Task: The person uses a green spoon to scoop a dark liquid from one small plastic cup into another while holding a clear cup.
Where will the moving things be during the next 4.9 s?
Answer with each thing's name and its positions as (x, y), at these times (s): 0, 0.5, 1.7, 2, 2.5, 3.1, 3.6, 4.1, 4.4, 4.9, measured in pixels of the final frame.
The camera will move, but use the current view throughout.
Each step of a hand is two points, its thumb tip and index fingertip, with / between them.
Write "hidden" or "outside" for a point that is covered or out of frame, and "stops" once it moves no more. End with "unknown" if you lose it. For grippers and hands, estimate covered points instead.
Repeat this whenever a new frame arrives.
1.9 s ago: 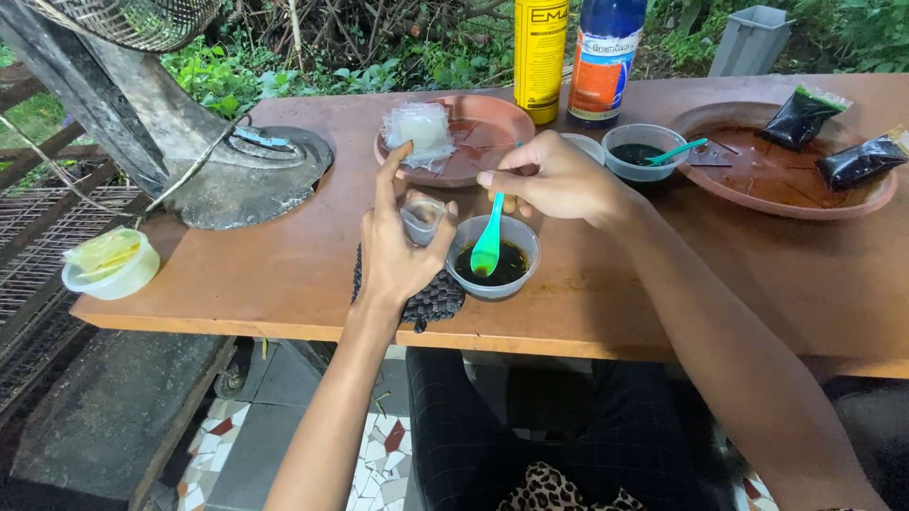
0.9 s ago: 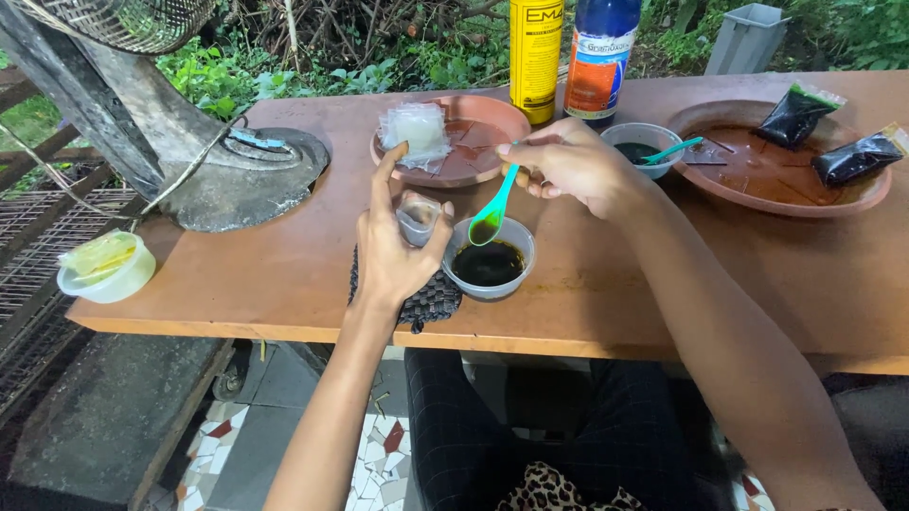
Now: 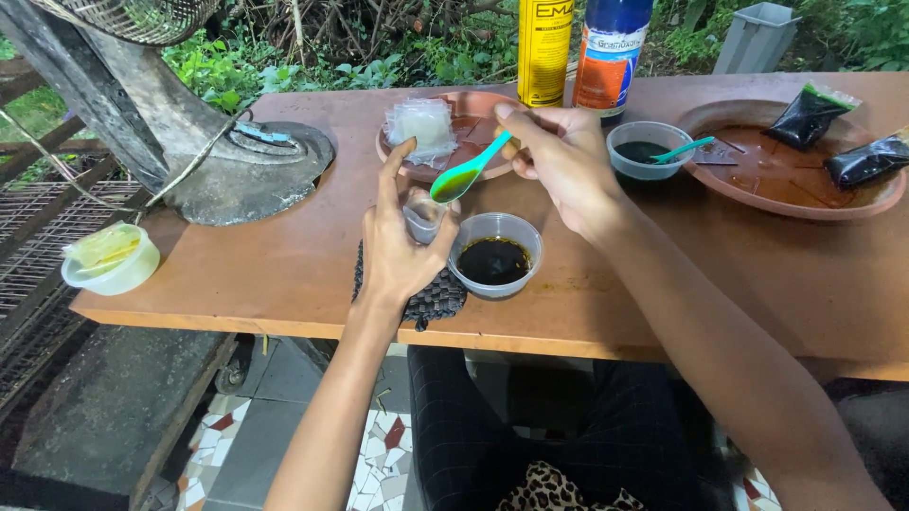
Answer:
green plastic spoon: (470, 170) (447, 180) (493, 222) (492, 224) (497, 223) (492, 233) (492, 233) (492, 235) (494, 232) (494, 218)
right hand: (496, 108)/(491, 126) (457, 145)/(460, 152) (493, 160)/(486, 178) (492, 161)/(485, 181) (497, 162)/(491, 181) (530, 90)/(495, 161) (497, 142)/(498, 159) (481, 210)/(485, 202) (483, 206)/(484, 197) (493, 182)/(491, 180)

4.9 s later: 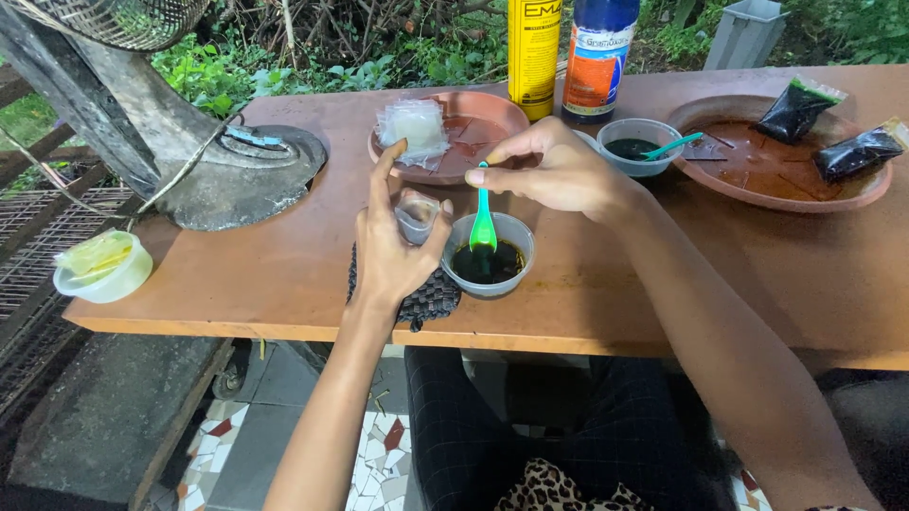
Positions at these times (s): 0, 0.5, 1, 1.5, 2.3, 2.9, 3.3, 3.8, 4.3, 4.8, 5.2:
green plastic spoon: (483, 217) (477, 225) (482, 227) (492, 208) (444, 170) (490, 166) (480, 231) (485, 230) (494, 198) (461, 159) (441, 172)
right hand: (482, 181)/(480, 180) (481, 178)/(476, 184) (482, 189)/(479, 191) (497, 160)/(496, 169) (466, 117)/(458, 116) (514, 110)/(507, 126) (484, 183)/(485, 184) (488, 185)/(485, 187) (502, 146)/(500, 158) (489, 106)/(485, 125) (460, 130)/(456, 140)

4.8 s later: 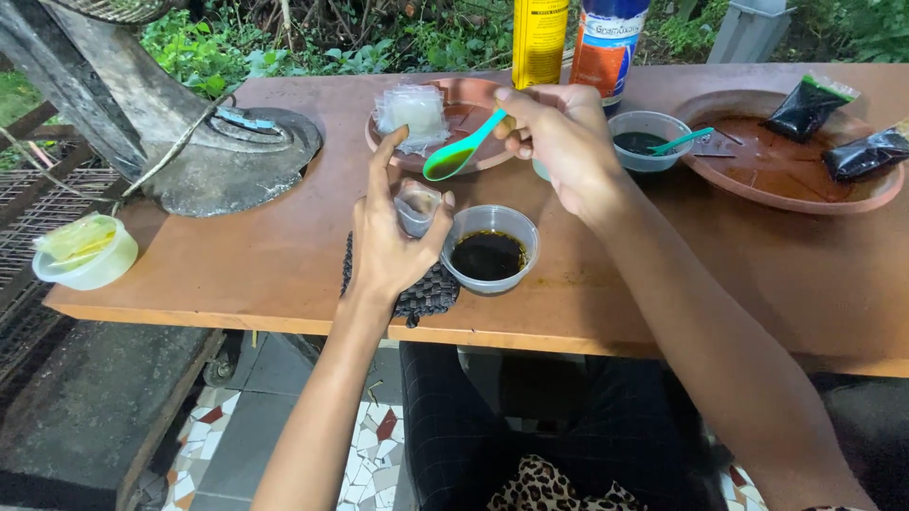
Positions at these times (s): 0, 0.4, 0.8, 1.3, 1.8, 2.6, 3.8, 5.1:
green plastic spoon: (464, 148) (444, 161) (492, 153) (481, 215) (483, 224) (490, 181) (434, 174) (486, 224)
right hand: (496, 92)/(491, 113) (466, 117)/(460, 127) (523, 89)/(522, 117) (485, 156)/(485, 173) (492, 175)/(483, 184) (502, 130)/(505, 148) (452, 130)/(444, 139) (492, 170)/(484, 184)

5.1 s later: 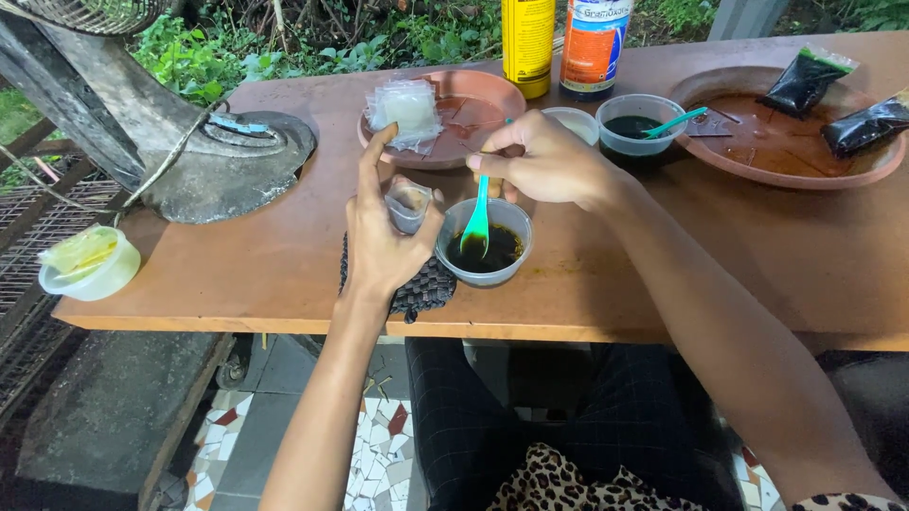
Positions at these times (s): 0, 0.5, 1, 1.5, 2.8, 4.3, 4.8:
green plastic spoon: (479, 216) (485, 183) (472, 143) (424, 170) (476, 208) (481, 163) (444, 152)
right hand: (481, 162)/(475, 176) (491, 126)/(490, 142) (497, 78)/(494, 103) (440, 128)/(430, 127) (478, 143)/(471, 162) (497, 103)/(498, 123) (473, 85)/(461, 105)

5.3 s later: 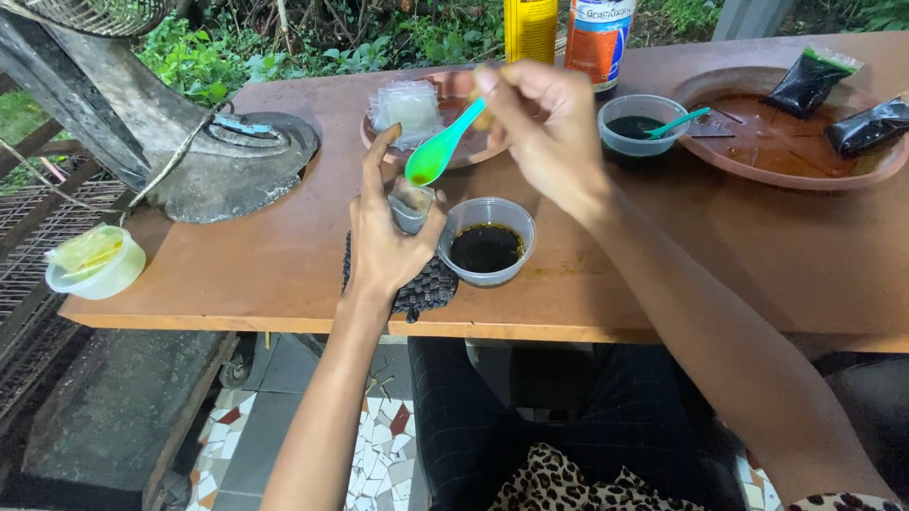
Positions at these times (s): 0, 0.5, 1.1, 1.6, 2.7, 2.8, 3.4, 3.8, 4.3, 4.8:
green plastic spoon: (445, 143) (479, 206) (482, 216) (486, 194) (434, 151) (428, 160) (470, 144) (487, 205) (482, 214) (489, 206)
right hand: (479, 85)/(465, 94) (475, 142)/(478, 167) (483, 163)/(474, 176) (489, 137)/(484, 154) (469, 98)/(455, 102) (460, 110)/(447, 106) (500, 75)/(495, 107) (477, 139)/(499, 169) (480, 162)/(472, 176) (491, 147)/(486, 156)

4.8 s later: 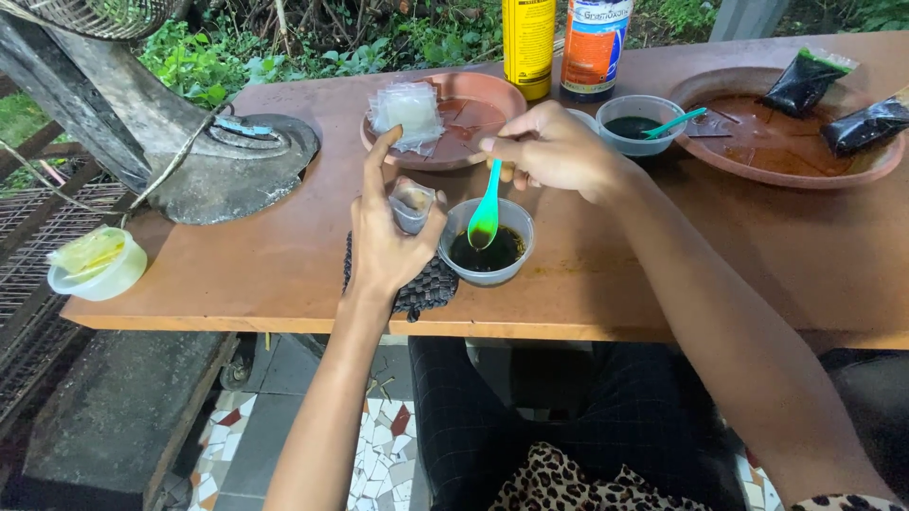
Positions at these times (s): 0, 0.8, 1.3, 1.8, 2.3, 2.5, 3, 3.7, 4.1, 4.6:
green plastic spoon: (489, 206) (471, 152) (428, 167) (440, 153) (474, 148) (474, 167) (486, 180) (485, 213) (488, 208) (484, 156)
right hand: (490, 147)/(485, 156) (493, 93)/(497, 112) (448, 116)/(442, 124) (470, 94)/(462, 110) (498, 79)/(491, 101) (490, 94)/(488, 121) (483, 103)/(484, 131) (466, 155)/(483, 181) (487, 146)/(486, 161) (499, 99)/(501, 112)

